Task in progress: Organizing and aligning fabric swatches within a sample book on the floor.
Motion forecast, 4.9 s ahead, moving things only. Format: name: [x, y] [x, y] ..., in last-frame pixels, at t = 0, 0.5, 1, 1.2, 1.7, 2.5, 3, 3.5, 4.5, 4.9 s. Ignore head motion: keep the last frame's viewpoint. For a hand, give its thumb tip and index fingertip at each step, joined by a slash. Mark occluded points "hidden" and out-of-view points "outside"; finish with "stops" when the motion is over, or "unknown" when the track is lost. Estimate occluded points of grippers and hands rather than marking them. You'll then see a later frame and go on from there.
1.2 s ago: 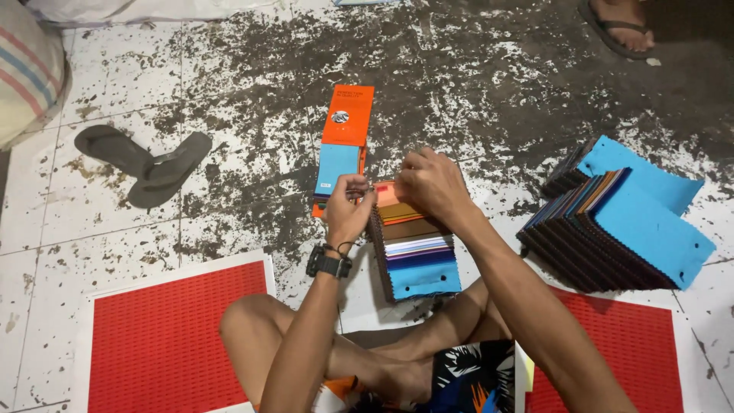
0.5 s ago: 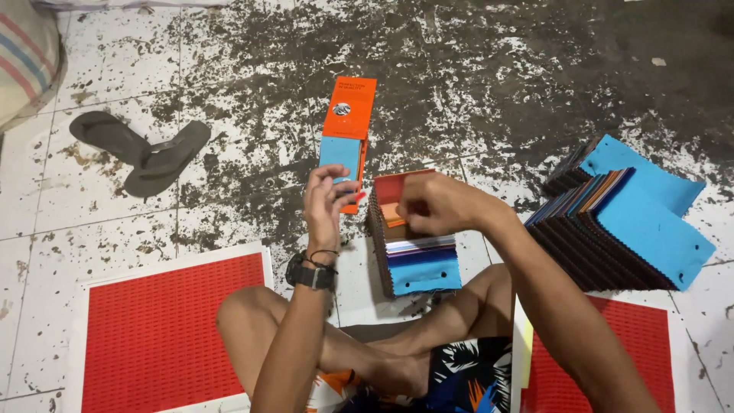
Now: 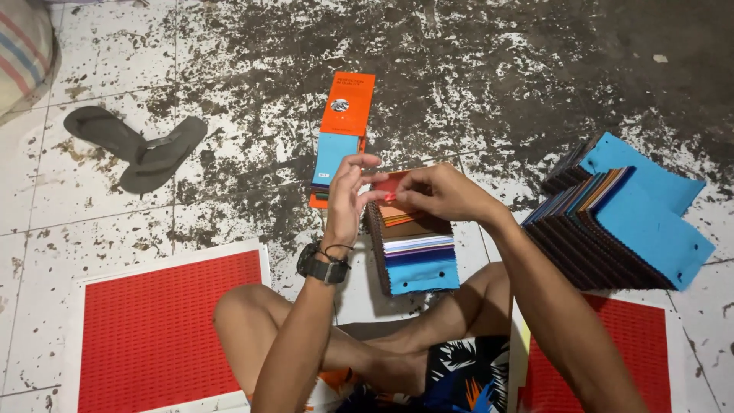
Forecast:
small red sticker: [389, 196] [382, 184] [380, 183] hidden hidden hidden hidden hidden hidden hidden
left hand: [356, 166]/[375, 158] [375, 192]/[373, 172] [380, 189]/[375, 175] [381, 185]/[374, 175] [384, 183]/[376, 176] [363, 179]/[367, 172] [379, 199]/[387, 186] [380, 199]/[387, 187] [382, 220]/[368, 195] [398, 232]/[372, 193]
right hand: [400, 201]/[398, 202] [395, 188]/[391, 191] [392, 188]/[389, 187] [391, 189]/[391, 187] [402, 186]/[401, 180] [402, 201]/[405, 182] [424, 237]/[414, 228] [429, 247]/[407, 221] [445, 234]/[451, 204] [431, 242]/[451, 206]

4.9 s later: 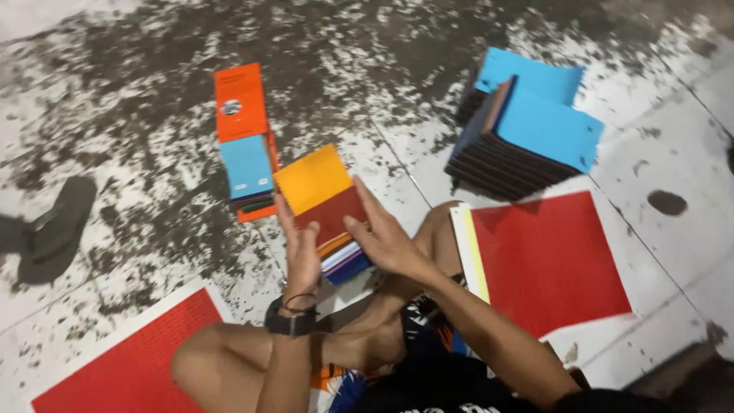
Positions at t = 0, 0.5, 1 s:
left hand: [314, 222]/[274, 192] [304, 220]/[264, 192] [484, 300]/[505, 300]
right hand: [343, 221]/[354, 177] [420, 216]/[417, 191] [500, 316]/[497, 303]

